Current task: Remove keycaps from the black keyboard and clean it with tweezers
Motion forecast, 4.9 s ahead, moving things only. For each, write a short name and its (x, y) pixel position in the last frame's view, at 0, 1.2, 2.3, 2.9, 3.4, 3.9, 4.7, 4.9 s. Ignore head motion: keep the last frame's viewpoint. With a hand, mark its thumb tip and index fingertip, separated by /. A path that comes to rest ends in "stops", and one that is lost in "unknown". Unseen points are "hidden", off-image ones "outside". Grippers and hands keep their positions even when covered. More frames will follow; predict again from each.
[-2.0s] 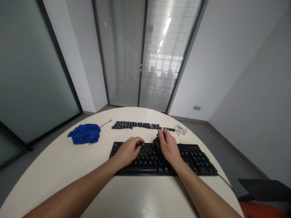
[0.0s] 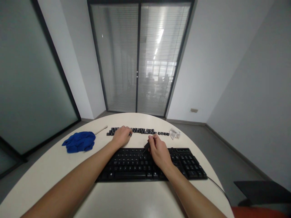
left hand: (129, 135)/(132, 135) (129, 134)/(131, 132) (135, 153)/(137, 150) (135, 153)/(138, 150) (135, 153)/(138, 150) (136, 153)/(138, 151) (140, 155)/(138, 150) (140, 155)/(139, 150)
right hand: (150, 136)/(149, 143) (150, 137)/(150, 143) (149, 139)/(147, 143) (146, 140)/(147, 145) (146, 141)/(146, 146) (139, 146)/(142, 150) (148, 138)/(147, 143) (149, 138)/(147, 143)

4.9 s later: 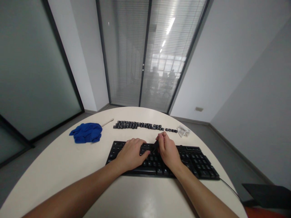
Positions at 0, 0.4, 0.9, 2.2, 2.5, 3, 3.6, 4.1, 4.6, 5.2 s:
black keycap: hidden hidden (152, 153) (151, 151) (151, 150) (151, 151) (148, 150) (145, 144) (142, 143) (140, 144)
left hand: (149, 151)/(147, 145) (149, 152)/(148, 145) (149, 152)/(148, 145) (149, 149)/(150, 145) (148, 152)/(152, 150) (150, 152)/(152, 153) (148, 151)/(150, 151) (144, 144)/(146, 145) (141, 146)/(145, 143) (142, 146)/(146, 144)

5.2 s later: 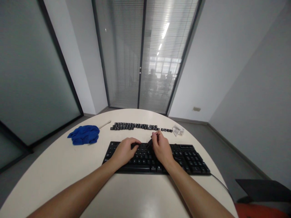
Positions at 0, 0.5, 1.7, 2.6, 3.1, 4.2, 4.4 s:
black keycap: (136, 144) (134, 135) (137, 131) (137, 132) (137, 130) stops
left hand: (138, 146)/(141, 144) (133, 137)/(137, 133) (137, 133)/(139, 131) (138, 135)/(138, 132) (136, 132)/(139, 130) (135, 129)/(138, 128) (137, 131)/(138, 129)

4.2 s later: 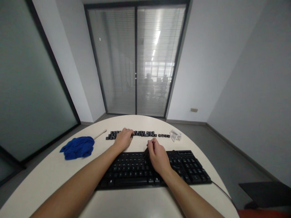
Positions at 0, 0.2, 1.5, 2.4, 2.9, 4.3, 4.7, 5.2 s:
black-handled keycap puller: (147, 151) (147, 151) (141, 148) (147, 150) (147, 149) (144, 151) stops
left hand: (131, 137)/(134, 135) (133, 140)/(134, 137) (132, 159)/(135, 153) (132, 158)/(135, 153) (132, 158)/(135, 153) (132, 158)/(135, 154) (134, 158)/(136, 152) (139, 162)/(140, 152)
right hand: (150, 141)/(149, 146) (149, 141)/(149, 147) (135, 145)/(138, 148) (145, 145)/(145, 148) (144, 145)/(146, 149) (138, 150)/(141, 154) (143, 145)/(143, 152) (145, 144)/(143, 152)

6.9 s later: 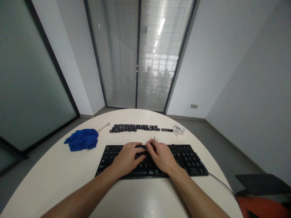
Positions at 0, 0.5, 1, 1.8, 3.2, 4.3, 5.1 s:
black-handled keycap puller: (151, 146) (150, 147) (151, 147) (152, 146) (152, 146) (147, 146) (151, 133)
black keycap: hidden (147, 154) (147, 154) (147, 153) (138, 146) (141, 147) (143, 132)
left hand: (145, 156)/(147, 151) (145, 156)/(146, 153) (145, 156)/(146, 153) (145, 155)/(148, 154) (139, 148)/(141, 146) (142, 150)/(140, 140) (138, 151)/(138, 148)
right hand: (148, 143)/(147, 148) (151, 139)/(149, 145) (152, 137)/(151, 144) (153, 137)/(151, 143) (151, 138)/(151, 145) (144, 150)/(140, 144) (145, 133)/(144, 132)

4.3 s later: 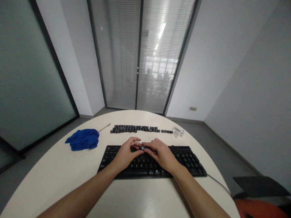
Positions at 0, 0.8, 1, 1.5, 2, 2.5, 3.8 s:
black-handled keycap puller: (147, 147) (151, 135) (147, 132) (141, 130) (142, 129) (164, 136) (159, 145)
black keycap: (142, 148) (144, 133) (142, 131) (137, 131) stops
left hand: (143, 151)/(141, 141) (138, 151)/(139, 148) stops
right hand: (145, 151)/(141, 145) (146, 135)/(145, 133) (144, 133)/(144, 132) (140, 132)/(140, 131) (139, 130)/(140, 128) (165, 126)/(160, 133) (154, 140)/(156, 149)

